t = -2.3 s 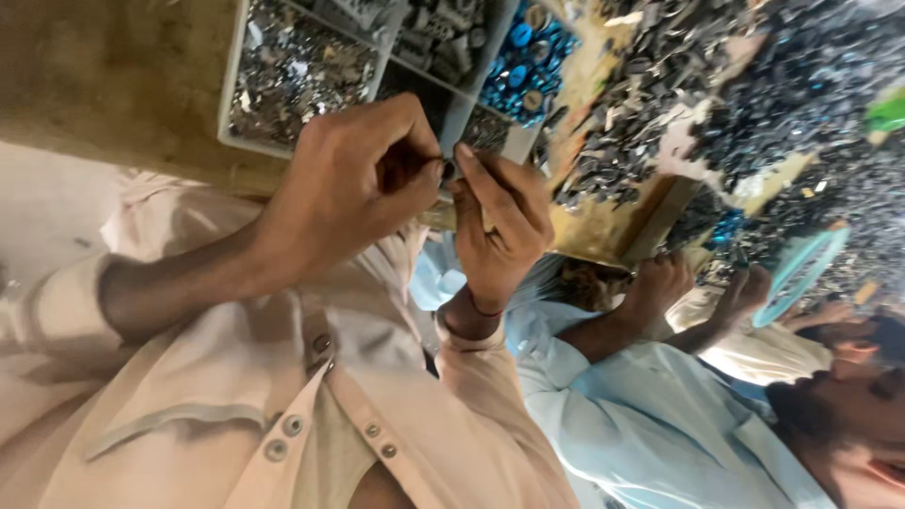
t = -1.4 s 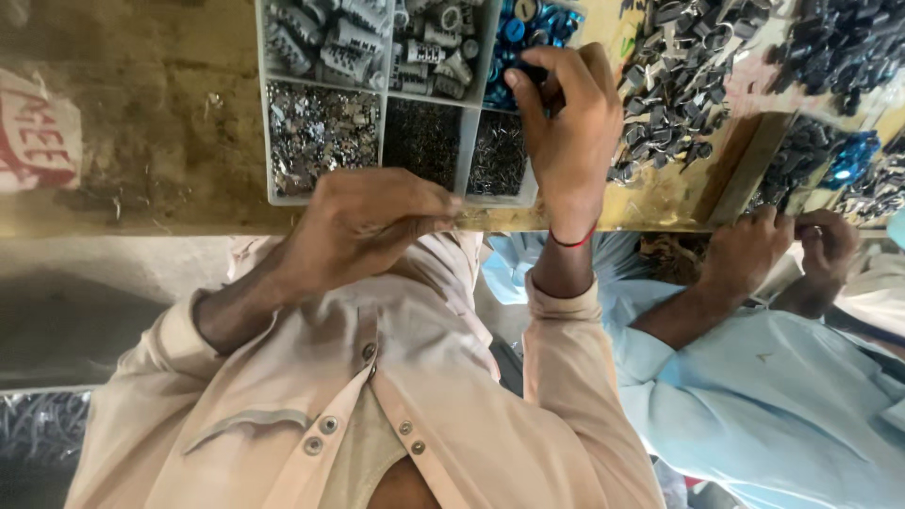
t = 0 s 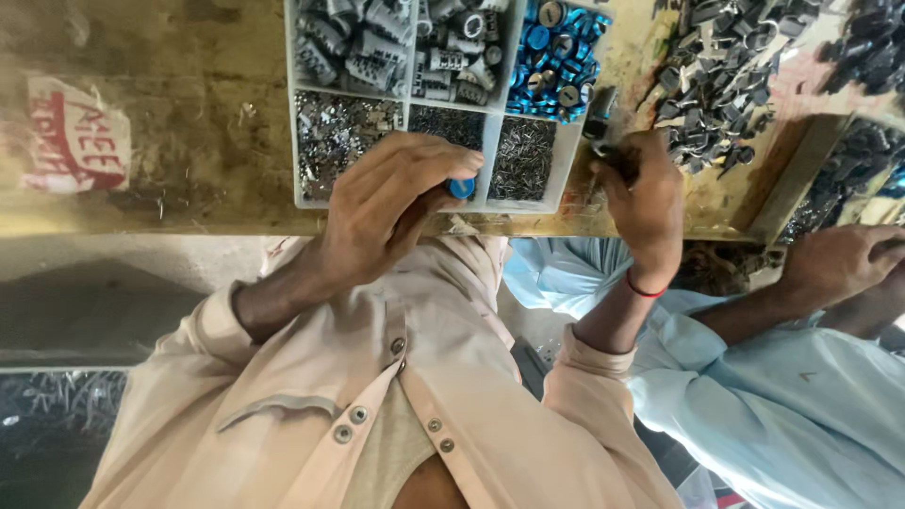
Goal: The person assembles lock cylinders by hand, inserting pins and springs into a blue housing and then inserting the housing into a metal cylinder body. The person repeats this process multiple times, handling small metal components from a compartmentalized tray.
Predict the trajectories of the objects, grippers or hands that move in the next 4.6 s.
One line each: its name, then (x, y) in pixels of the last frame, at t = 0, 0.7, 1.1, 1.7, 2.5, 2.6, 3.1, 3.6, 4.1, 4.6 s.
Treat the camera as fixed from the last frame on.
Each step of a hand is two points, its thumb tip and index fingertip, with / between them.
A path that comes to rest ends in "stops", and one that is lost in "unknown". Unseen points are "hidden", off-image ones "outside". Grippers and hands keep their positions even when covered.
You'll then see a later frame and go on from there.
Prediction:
black-headed key: (611, 156) (482, 189) hidden hidden hidden hidden hidden hidden hidden hidden
small metal shutter plate: hidden hidden hidden hidden (438, 205) (440, 208) (448, 222) (448, 230) (456, 233) (462, 203)
left hand: (452, 190)/(462, 162) (462, 214)/(465, 179) (397, 208)/(387, 202) (362, 192)/(353, 183) (424, 206)/(430, 191) (426, 208)/(432, 191) (426, 220)/(441, 193) (435, 237)/(445, 221) (444, 239)/(454, 222) (453, 206)/(463, 204)
right hand: (598, 159)/(623, 139) (439, 279)/(508, 197) (579, 157)/(603, 148) (444, 191)/(444, 179) (454, 203)/(455, 199) (454, 206)/(455, 197) (456, 214)/(470, 206) (514, 200)/(519, 186) (532, 170)/(539, 169) (476, 221)/(491, 219)

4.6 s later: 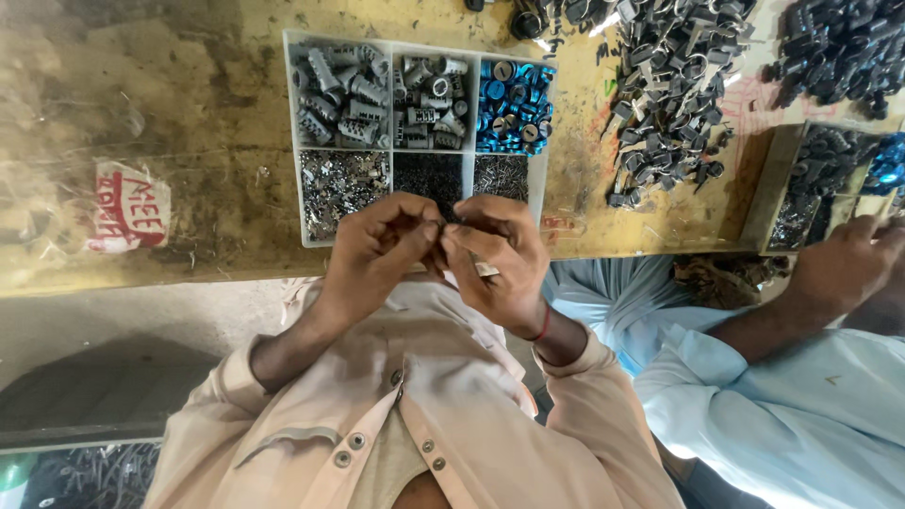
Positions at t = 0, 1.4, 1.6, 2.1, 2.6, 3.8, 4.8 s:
grey metal lock cylinder: hidden hidden hidden (411, 116) (438, 215) (440, 244) (430, 243)
small metal shutter plate: (440, 226) (417, 248) (418, 244) (416, 236) (427, 223) hidden hidden
left hand: (431, 229)/(441, 227) (414, 250)/(419, 245) (412, 250)/(417, 244) (408, 235)/(414, 234) (424, 226)/(420, 226) (431, 252)/(431, 244) (438, 268)/(441, 240)
right hand: (452, 238)/(461, 232) (438, 252)/(430, 231) (447, 142)/(442, 128) (434, 129)/(417, 116) (439, 222)/(434, 194) (503, 95)/(514, 94) (441, 252)/(441, 227)

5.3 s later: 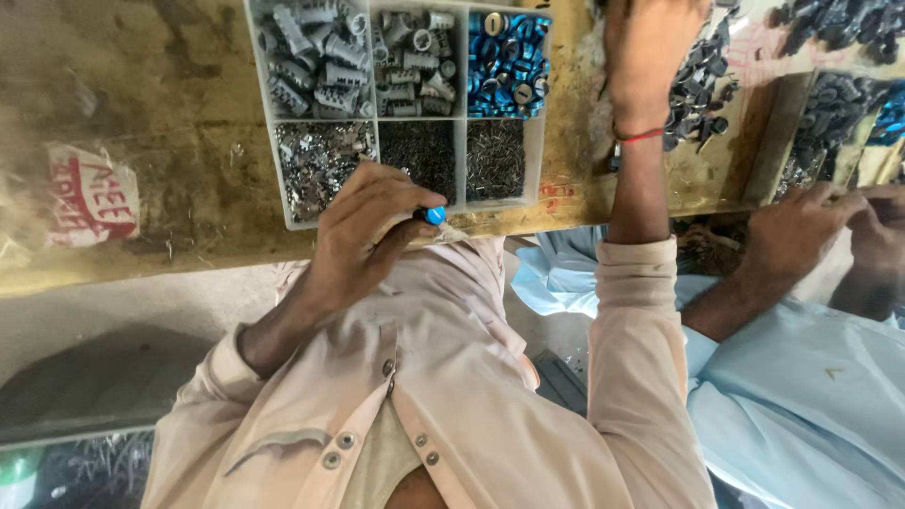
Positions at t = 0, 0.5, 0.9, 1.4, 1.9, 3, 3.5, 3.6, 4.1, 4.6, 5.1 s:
grey metal lock cylinder: (421, 213) (439, 196) hidden hidden hidden hidden hidden hidden hidden hidden hidden
blue lock cap: (436, 215) (452, 197) (452, 213) (476, 229) (469, 211) (687, 66) hidden hidden hidden hidden hidden
black-headed key: hidden (513, 186) (469, 213) (484, 210) (498, 207) (682, 87) hidden hidden hidden hidden hidden
tiny dark spring: hidden hidden hidden hidden hidden hidden hidden hidden hidden (413, 166) (432, 179)
left hand: (434, 228)/(436, 199) (443, 208)/(451, 175) (443, 223)/(450, 190) (468, 242)/(477, 210) (465, 229)/(467, 188) (407, 193)/(427, 148) (355, 196)/(366, 176) (359, 195)/(369, 175) (382, 200)/(389, 176) (387, 194)/(387, 164) (411, 181)/(415, 166)

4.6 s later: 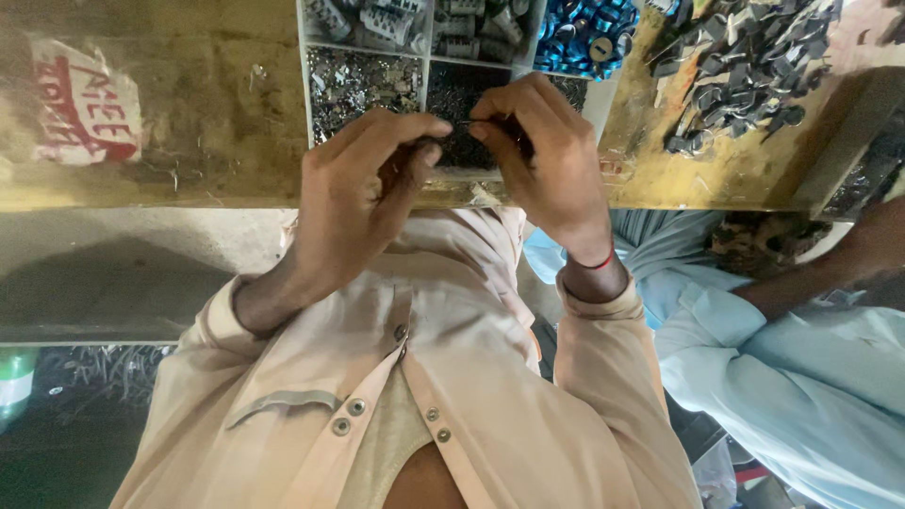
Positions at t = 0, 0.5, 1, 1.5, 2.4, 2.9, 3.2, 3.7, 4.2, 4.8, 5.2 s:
small metal shutter plate: (447, 133) (468, 131) (489, 128) (479, 142) (480, 145) (474, 154) (483, 169) (479, 164) (490, 166) (482, 192) (438, 157)
tiny dark spring: (464, 123) (483, 141) (490, 134) (482, 144) hidden hidden hidden hidden hidden hidden hidden
left hand: (432, 153)/(439, 118) (461, 141)/(472, 125) (479, 139)/(488, 109) (467, 147)/(473, 112) (466, 149)/(473, 120) (463, 158)/(473, 140) (473, 174)/(478, 156) (465, 166)/(473, 153) (478, 168)/(486, 159) (469, 187)/(475, 181) (432, 157)/(439, 150)
right hand: (481, 129)/(489, 119) (495, 145)/(484, 139) (501, 142)/(515, 128) (487, 149)/(505, 137) (498, 145)/(495, 142) (537, 134)/(547, 121) (546, 138)/(554, 128) (571, 128)/(580, 128) (500, 176)/(512, 169) (497, 175)/(501, 157) (521, 32)/(509, 16)

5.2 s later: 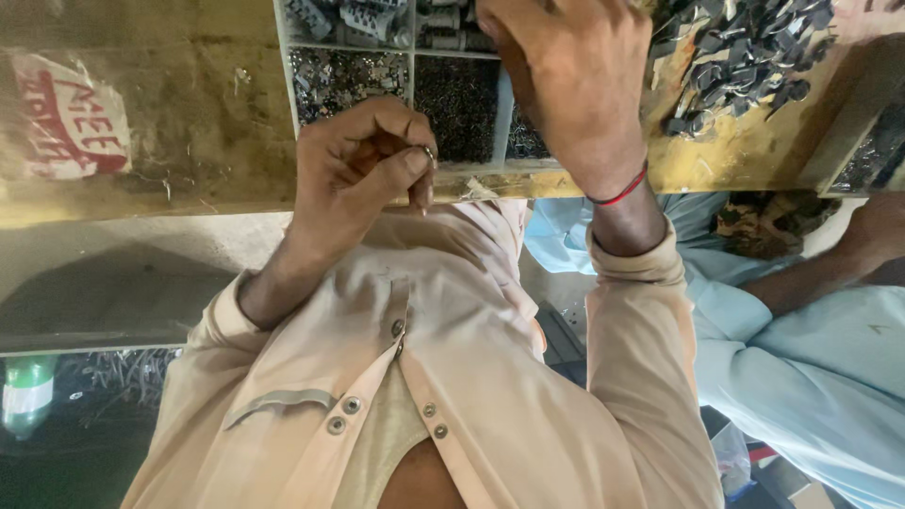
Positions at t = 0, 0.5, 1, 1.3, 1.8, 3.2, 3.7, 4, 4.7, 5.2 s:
grey metal lock cylinder: hidden (487, 20) (466, 130) (482, 140) (470, 145) (466, 159) (475, 159) (473, 157) (456, 127) (472, 152)
small metal shutter plate: (428, 153) (442, 160) (462, 153) (468, 149) (460, 148) hidden hidden hidden hidden hidden
left hand: (422, 153)/(429, 146) (434, 159)/(439, 153) (451, 157)/(448, 155) (457, 151)/(449, 151) (451, 149)/(433, 152) (454, 156)/(432, 164) (454, 155)/(435, 158) (451, 155)/(430, 156) (439, 143)/(429, 118) (461, 164)/(463, 141)
right hand: (506, 19)/(492, 4) (497, 44)/(503, 18) (482, 149)/(473, 108) (483, 142)/(489, 105) (494, 149)/(475, 125) (478, 147)/(484, 140) (479, 153)/(492, 136) (478, 153)/(489, 133) (468, 126)/(473, 117) (572, 5)/outside

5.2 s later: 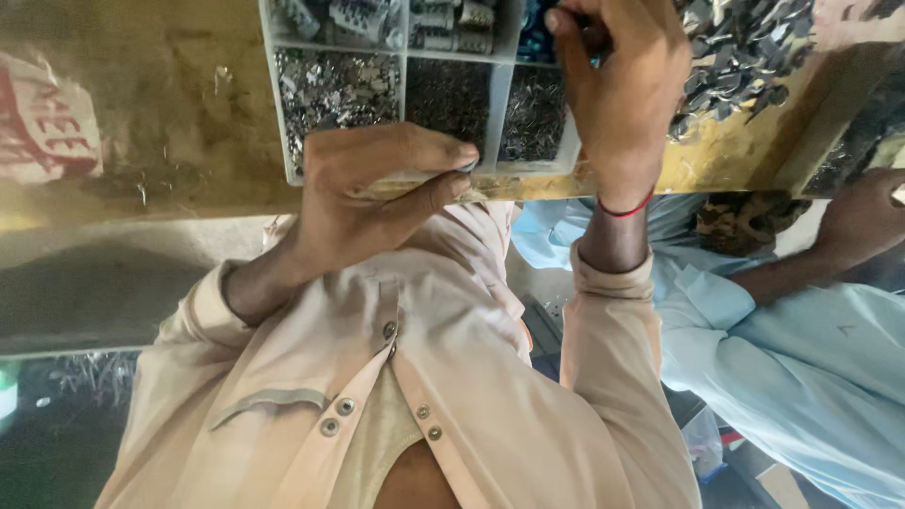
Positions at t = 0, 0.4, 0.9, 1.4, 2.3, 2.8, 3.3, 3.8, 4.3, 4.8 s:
grey metal lock cylinder: (467, 164) (468, 152) (466, 155) (473, 167) (486, 189) (565, 145) (632, 115) stops
blue lock cap: hidden (577, 101) (481, 162) (476, 192) (503, 190) (596, 148) (644, 104) stops
black-headed key: hidden hidden hidden hidden (589, 193) (624, 149) hidden hidden hidden hidden
left hand: (456, 177)/(458, 154) (458, 176)/(458, 162) (457, 179)/(446, 177) (467, 234)/(478, 172) (487, 197)/(507, 161) (483, 189)/(479, 128) (370, 157)/(360, 145) (370, 150)/(357, 144) (416, 161)/(397, 159) (395, 152)/(415, 128)
right hand: (567, 17)/(579, 13) (577, 88)/(581, 88) (488, 176)/(487, 144) (474, 193)/(490, 140) (621, 168)/(645, 157) (611, 143)/(634, 94) (448, 144)/(452, 123) (469, 136)/(471, 122) (477, 153)/(483, 142) (474, 149)/(478, 141)

